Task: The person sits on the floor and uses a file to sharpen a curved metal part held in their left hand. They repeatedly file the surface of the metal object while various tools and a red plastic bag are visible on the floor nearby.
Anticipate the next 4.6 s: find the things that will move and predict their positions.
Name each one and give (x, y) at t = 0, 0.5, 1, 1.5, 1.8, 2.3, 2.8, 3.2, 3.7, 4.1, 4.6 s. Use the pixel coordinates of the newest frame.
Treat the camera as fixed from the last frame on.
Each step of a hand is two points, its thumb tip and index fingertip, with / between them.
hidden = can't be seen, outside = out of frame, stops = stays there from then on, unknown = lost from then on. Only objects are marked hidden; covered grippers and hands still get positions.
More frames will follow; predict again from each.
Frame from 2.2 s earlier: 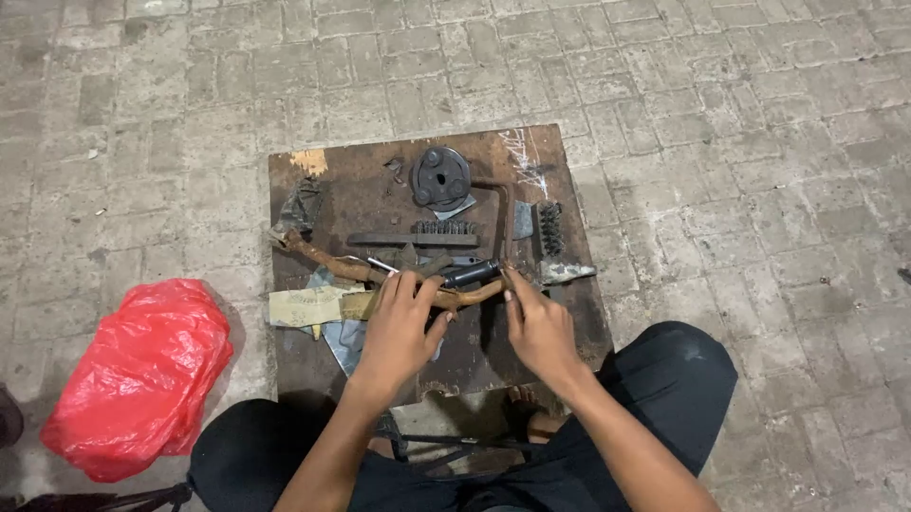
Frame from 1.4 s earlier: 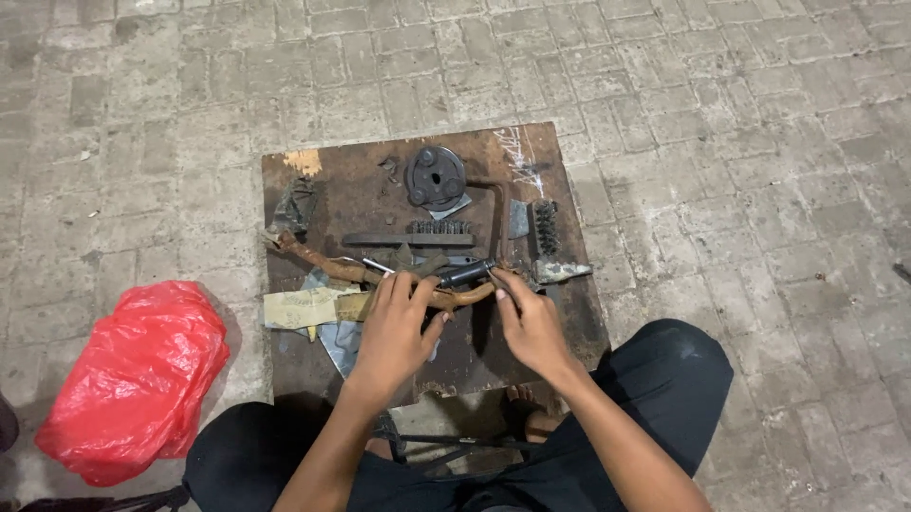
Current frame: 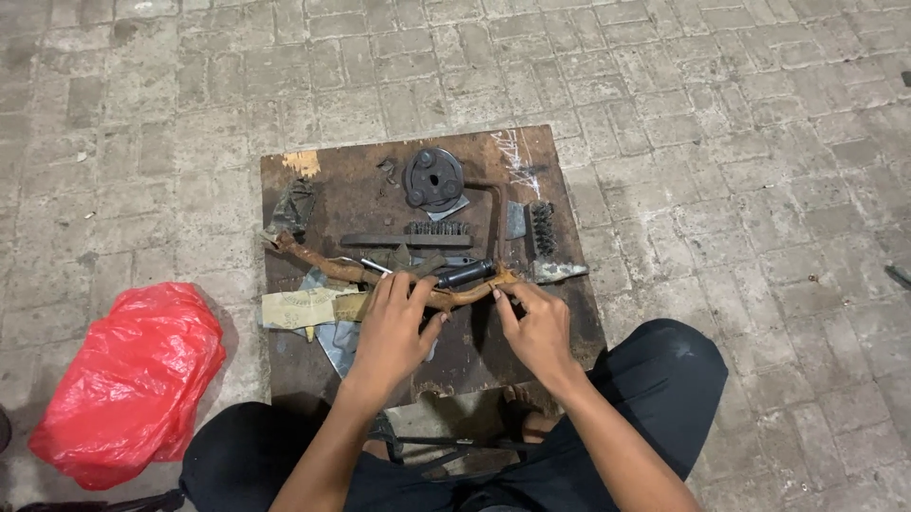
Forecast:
small dark flat file: (507, 293) (509, 291) (507, 298) (508, 293) (504, 301) (511, 293) (506, 296) (505, 299) (494, 308) (491, 311) (485, 316)
right hand: (502, 293)/(499, 290) (506, 290)/(506, 286) (501, 293)/(503, 296) (501, 293)/(500, 290) (498, 297)/(494, 297) (505, 290)/(504, 290) (497, 290)/(496, 290) (494, 291)/(491, 292) (480, 301)/(476, 302) (476, 303)/(471, 304) (476, 309)/(475, 309)

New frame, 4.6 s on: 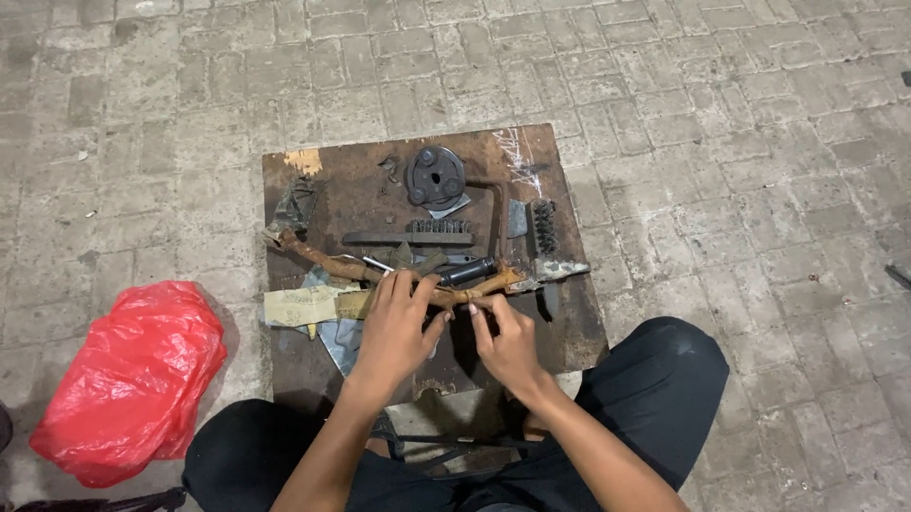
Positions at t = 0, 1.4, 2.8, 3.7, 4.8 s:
small dark flat file: (485, 314) (496, 303) (500, 302) (484, 317) (498, 303)
right hand: (477, 307)/(475, 308) (484, 295)/(480, 293) (488, 291)/(484, 289) (474, 311)/(468, 302) (490, 298)/(487, 282)

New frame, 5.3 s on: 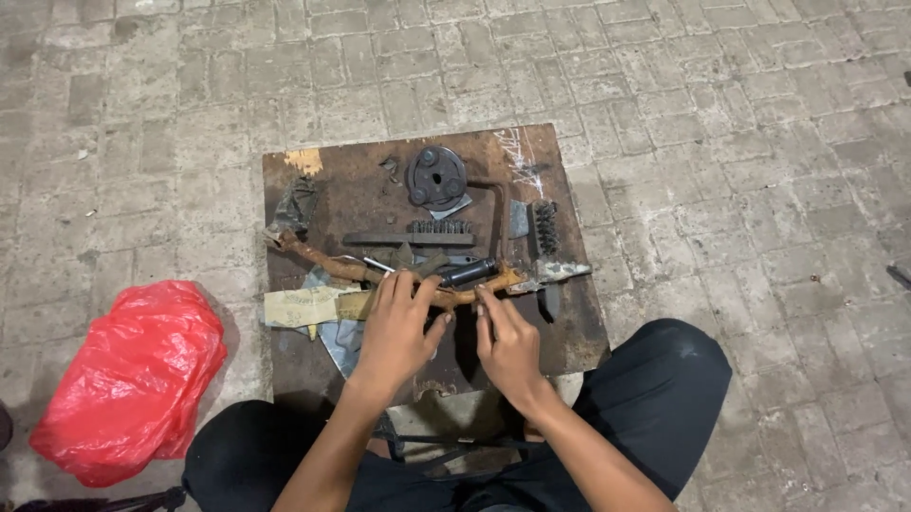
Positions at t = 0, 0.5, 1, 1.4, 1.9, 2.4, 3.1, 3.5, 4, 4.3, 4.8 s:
small dark flat file: (485, 311) (484, 310) (472, 309) (470, 307) (466, 308) (466, 308) (462, 307) (463, 311) (463, 306) (463, 306) (487, 304)
right hand: (482, 309)/(474, 292) (479, 307)/(469, 293) (470, 302)/(460, 291) (467, 301)/(459, 289) (464, 303)/(458, 286) (466, 302)/(461, 284) (461, 317)/(463, 292) (465, 315)/(463, 294) (467, 314)/(462, 294) (468, 320)/(463, 299) (480, 303)/(473, 287)

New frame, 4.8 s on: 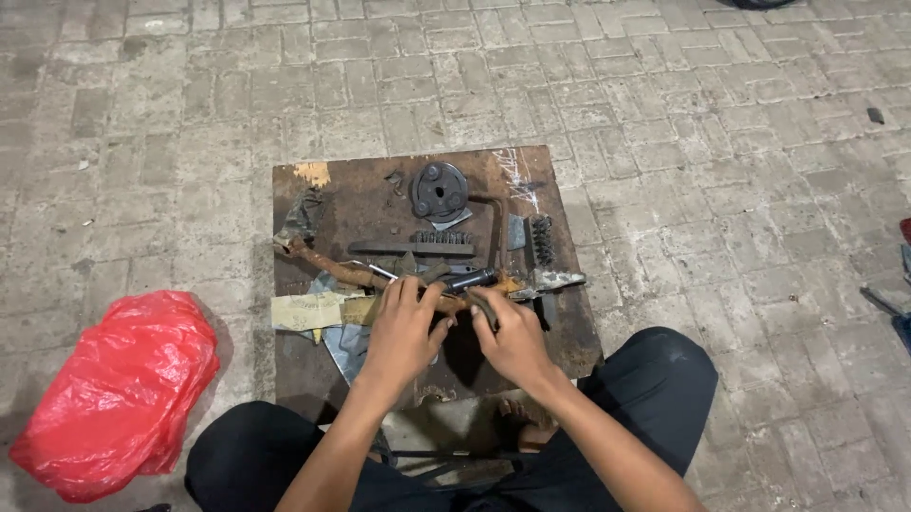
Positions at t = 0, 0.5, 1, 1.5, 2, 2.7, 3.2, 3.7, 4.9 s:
small dark flat file: (483, 309) (465, 315) (482, 300) (481, 293) (505, 289) (490, 311) (496, 310) (502, 303) (498, 299)
right hand: (477, 307)/(470, 293) (458, 311)/(456, 302) (475, 301)/(462, 295) (475, 293)/(463, 293) (506, 294)/(499, 290) (484, 310)/(475, 302) (487, 307)/(479, 300) (495, 298)/(487, 292) (493, 301)/(478, 292)

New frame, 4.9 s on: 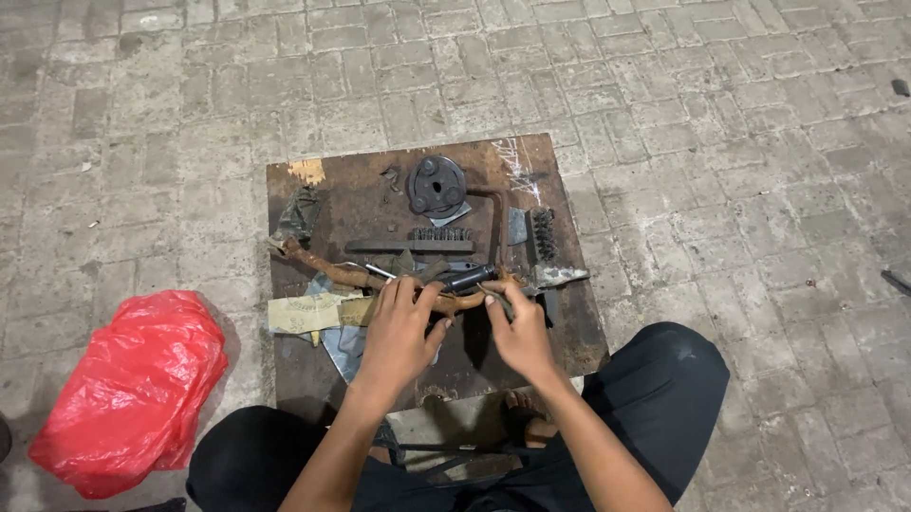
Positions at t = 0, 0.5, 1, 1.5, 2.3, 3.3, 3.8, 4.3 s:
small dark flat file: (500, 299) (492, 309) (489, 307) (499, 303) (493, 306) (504, 293) (495, 305) (472, 319)
right hand: (495, 301)/(480, 291) (482, 307)/(469, 298) (479, 309)/(468, 300) (488, 301)/(475, 292) (486, 306)/(472, 297) (502, 291)/(488, 282) (489, 306)/(476, 295) (470, 323)/(458, 314)

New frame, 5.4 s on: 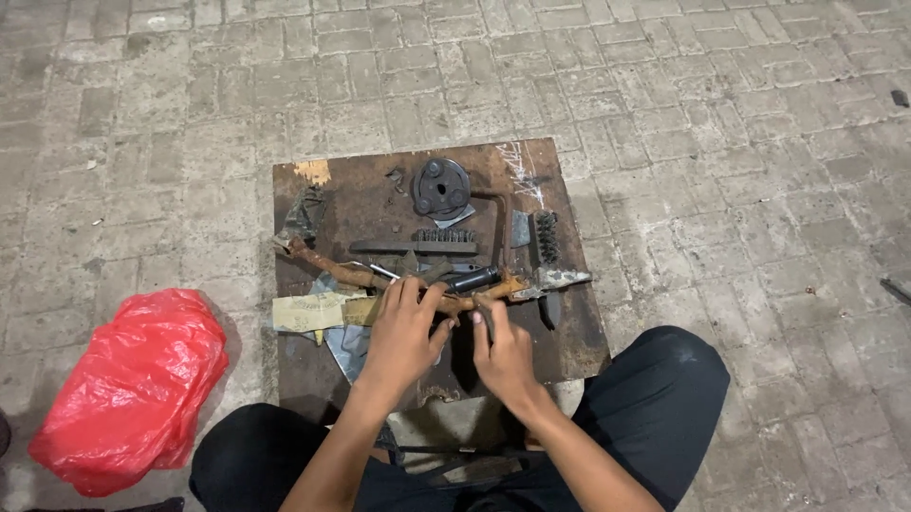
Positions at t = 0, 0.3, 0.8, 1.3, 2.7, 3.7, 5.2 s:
small dark flat file: (484, 317) (495, 309) (502, 309) (491, 316) (511, 289) (507, 286) (500, 284)
right hand: (474, 316)/(471, 303) (490, 312)/(486, 297) (495, 310)/(491, 294) (480, 314)/(475, 301) (513, 291)/(508, 285) (515, 292)/(508, 288) (507, 295)/(499, 286)

